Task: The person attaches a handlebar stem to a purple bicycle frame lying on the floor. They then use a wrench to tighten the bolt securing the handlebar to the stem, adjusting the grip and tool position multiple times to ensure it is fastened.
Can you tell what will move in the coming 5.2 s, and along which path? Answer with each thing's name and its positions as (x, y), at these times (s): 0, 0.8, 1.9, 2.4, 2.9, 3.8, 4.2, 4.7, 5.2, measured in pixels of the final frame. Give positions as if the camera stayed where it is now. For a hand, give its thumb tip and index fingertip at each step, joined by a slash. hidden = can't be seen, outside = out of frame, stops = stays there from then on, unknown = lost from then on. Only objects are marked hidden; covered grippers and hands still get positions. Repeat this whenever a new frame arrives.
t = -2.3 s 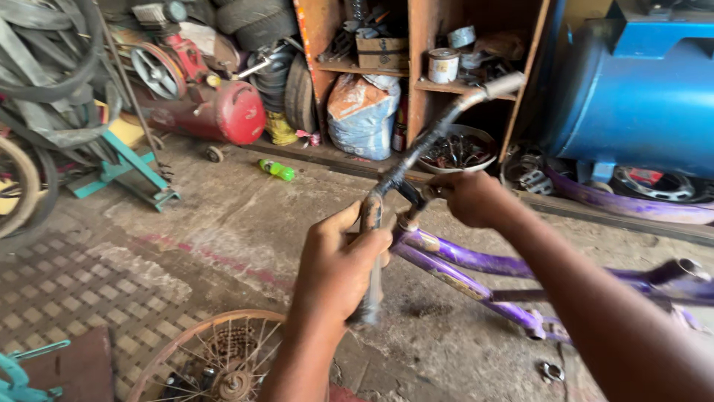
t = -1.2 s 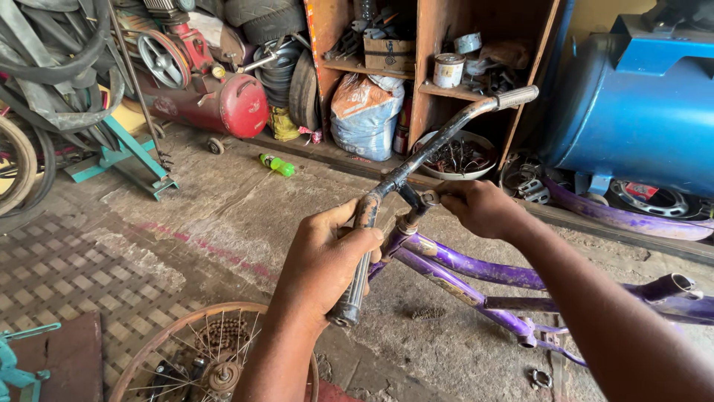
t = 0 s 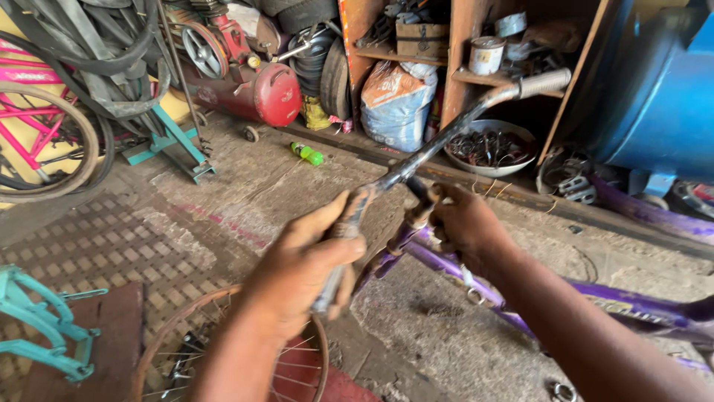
metal wrench: (459, 261) (443, 196) (442, 211) (444, 206) (445, 204) (445, 199) (463, 247) (448, 205) (452, 261)
left hand: (365, 242)/(355, 191) (350, 250)/(345, 200) (349, 257)/(346, 202) (325, 259)/(332, 208) (336, 258)/(344, 202) (329, 247)/(332, 195) (351, 248)/(349, 193) (318, 248)/(329, 197) (339, 252)/(343, 196)
right hand: (437, 207)/(432, 190) (435, 190)/(428, 187) (436, 194)/(427, 195) (438, 201)/(429, 198) (437, 201)/(427, 195) (440, 205)/(431, 193) (437, 207)/(438, 183) (442, 215)/(430, 193) (430, 215)/(437, 187)

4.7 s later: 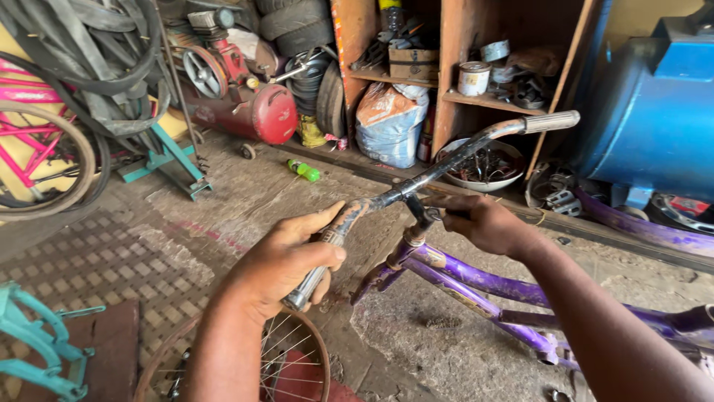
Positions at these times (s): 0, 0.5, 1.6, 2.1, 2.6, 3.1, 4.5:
metal wrench: (448, 216) (453, 267) (470, 265) (463, 251) (457, 238) (466, 214) (477, 213)
left hand: (338, 253)/(344, 208) (357, 256)/(356, 207) (345, 257)/(345, 216) stops

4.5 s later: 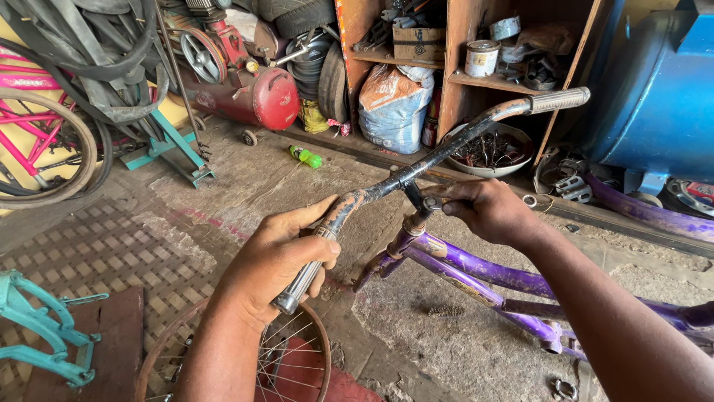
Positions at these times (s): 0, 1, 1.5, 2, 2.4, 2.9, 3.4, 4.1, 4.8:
metal wrench: (480, 202) (476, 196) (471, 190) (487, 221) (480, 190) (472, 194) (484, 221) (469, 191) (483, 192)
left hand: (332, 248)/(342, 201) (337, 246)/(342, 203) (334, 246)/(340, 200) (361, 246)/(358, 198) (341, 240)/(345, 201) (326, 244)/(340, 205) (347, 245)/(348, 201) (329, 242)/(339, 201) (332, 243)/(341, 200)
right hand: (442, 209)/(429, 194) (445, 203)/(440, 198) (443, 203)/(436, 201) (448, 200)/(447, 185) (462, 192)/(457, 171) (441, 207)/(431, 204) (443, 202)/(440, 185) (443, 205)/(434, 198) (448, 205)/(445, 199)

